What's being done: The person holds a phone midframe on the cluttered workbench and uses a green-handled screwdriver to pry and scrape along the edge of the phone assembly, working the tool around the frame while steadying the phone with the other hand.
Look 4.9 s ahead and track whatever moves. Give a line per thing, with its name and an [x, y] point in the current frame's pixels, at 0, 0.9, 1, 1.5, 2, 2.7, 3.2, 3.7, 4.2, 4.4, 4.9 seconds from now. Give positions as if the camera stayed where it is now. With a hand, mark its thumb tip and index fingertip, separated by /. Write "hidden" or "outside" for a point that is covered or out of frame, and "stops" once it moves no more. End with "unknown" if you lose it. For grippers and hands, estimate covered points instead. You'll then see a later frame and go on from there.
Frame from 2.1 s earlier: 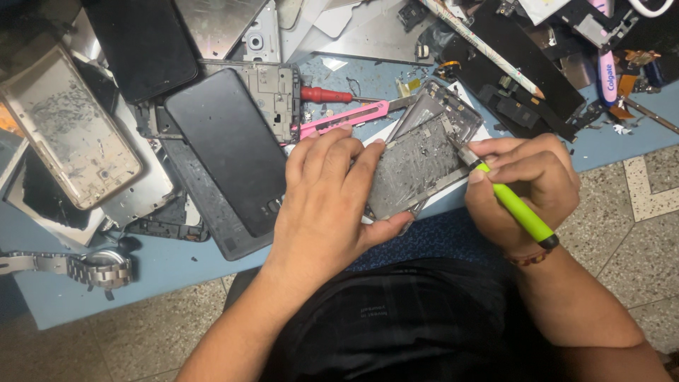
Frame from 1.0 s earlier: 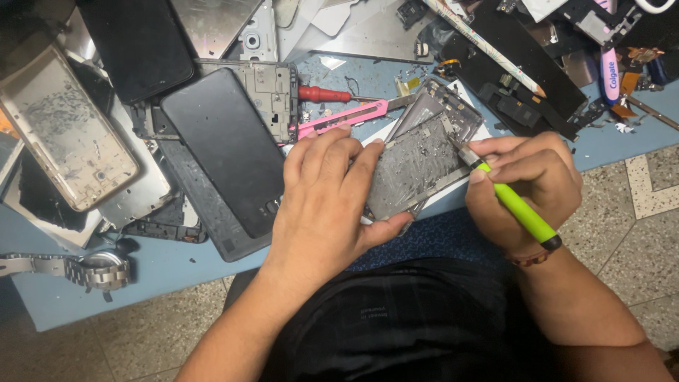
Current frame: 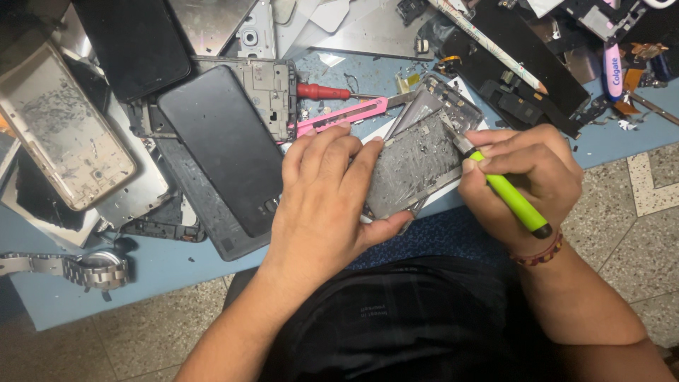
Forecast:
green-handled screwdriver: [499, 185] [496, 187] [497, 186] [497, 186] [494, 187] [497, 186] [509, 204] [498, 220] [494, 217] [515, 213] [541, 182]
right hand: [465, 161]/[489, 166] [461, 163]/[487, 168] [463, 161]/[488, 166] [465, 163]/[489, 167] [458, 166]/[483, 168] [464, 162]/[488, 166] [472, 181]/[497, 184] [458, 209]/[485, 210] [458, 207]/[482, 208] [475, 194]/[500, 196] [500, 170]/[517, 170]

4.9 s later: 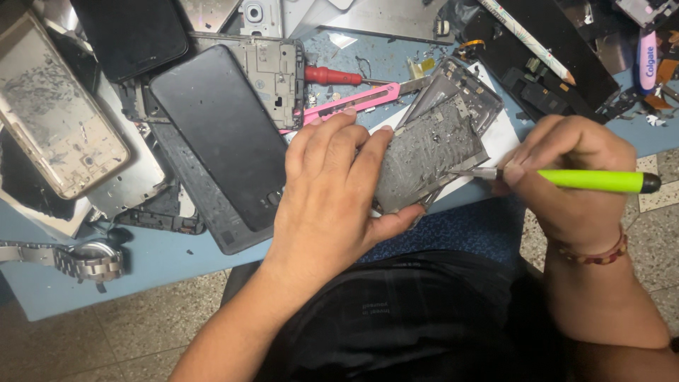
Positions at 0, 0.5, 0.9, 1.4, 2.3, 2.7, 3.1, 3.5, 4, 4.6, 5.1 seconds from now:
green-handled screwdriver: [557, 178] [555, 178] [549, 180] [557, 176] [552, 181] [547, 182] [539, 185] [528, 189] [553, 179] [537, 185] [541, 183]
right hand: [513, 164]/[532, 164] [509, 166]/[530, 169] [504, 169]/[525, 171] [512, 162]/[531, 165] [503, 170]/[523, 174] [496, 175]/[516, 175] [492, 181]/[510, 181] [482, 192]/[496, 187] [503, 165]/[523, 170] [494, 178]/[511, 186] [497, 174]/[516, 182]

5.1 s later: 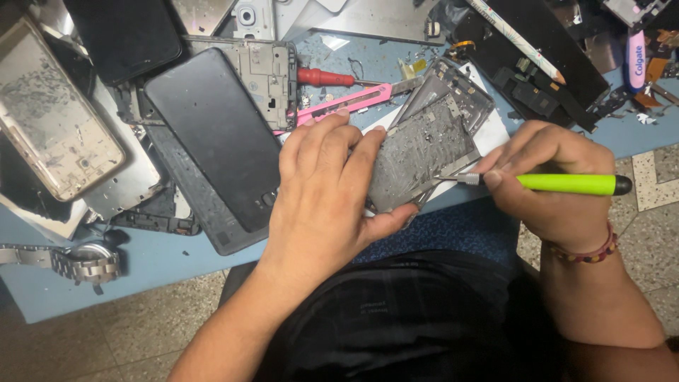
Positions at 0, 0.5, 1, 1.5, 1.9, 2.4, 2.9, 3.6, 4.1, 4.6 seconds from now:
right hand: [492, 173]/[511, 181] [493, 167]/[512, 176] [489, 164]/[509, 172] [487, 165]/[505, 166] [486, 165]/[504, 166] [485, 168]/[502, 170] [484, 170]/[501, 171] [506, 159]/[503, 157] [486, 159]/[501, 154] [485, 161]/[504, 156]

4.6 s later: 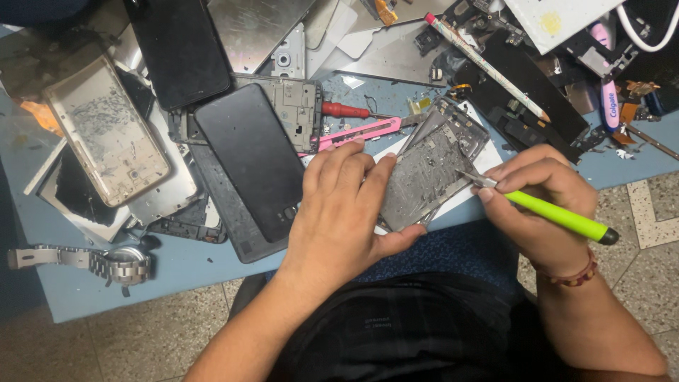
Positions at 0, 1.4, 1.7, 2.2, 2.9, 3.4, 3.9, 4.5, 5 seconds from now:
green-handled screwdriver: [537, 206] [550, 209] [551, 208] [553, 206] [548, 212] [548, 211] [546, 212] stops
right hand: [484, 189]/[501, 185] [496, 188]/[513, 194] [498, 186]/[515, 192] [501, 179]/[520, 189] [497, 184]/[515, 195] [494, 185]/[513, 192] [492, 187]/[510, 195] stops

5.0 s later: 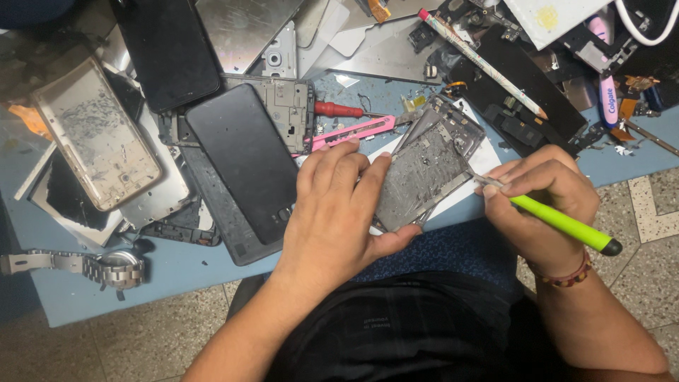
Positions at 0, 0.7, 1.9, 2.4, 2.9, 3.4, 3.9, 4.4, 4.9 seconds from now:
green-handled screwdriver: [541, 210] [534, 213] [531, 214] [531, 215] [525, 212] [522, 216] [521, 215] [510, 213] [510, 213]
right hand: [485, 184]/[509, 195] [481, 186]/[503, 191] [479, 184]/[500, 193] [479, 185]/[500, 194] [476, 187]/[497, 194] [471, 190]/[491, 192] [471, 188]/[493, 188] [465, 193]/[483, 189] [465, 192]/[485, 189]

